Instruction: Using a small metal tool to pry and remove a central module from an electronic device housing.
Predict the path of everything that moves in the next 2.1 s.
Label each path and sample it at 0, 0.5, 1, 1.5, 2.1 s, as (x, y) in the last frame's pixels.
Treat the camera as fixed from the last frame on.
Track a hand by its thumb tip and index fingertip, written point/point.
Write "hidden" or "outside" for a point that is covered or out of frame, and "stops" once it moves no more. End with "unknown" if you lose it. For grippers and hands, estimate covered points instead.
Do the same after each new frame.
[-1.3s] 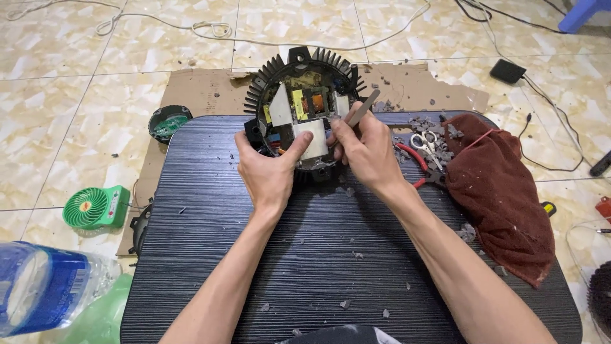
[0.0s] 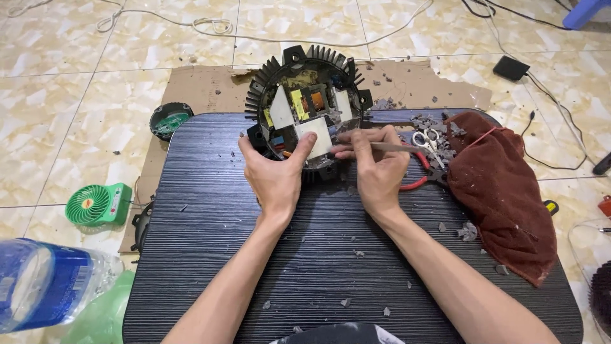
flat metal tweezers: (378, 146) (365, 130) (372, 124) (374, 128) (386, 136)
left hand: (309, 137)/(262, 136) (314, 135)/(264, 132) (312, 137)/(263, 133) (309, 137)/(262, 134) (309, 132)/(239, 134)
right hand: (354, 128)/(356, 142) (351, 126)/(348, 132) (347, 122)/(349, 132) (347, 122)/(351, 133) (356, 130)/(362, 134)

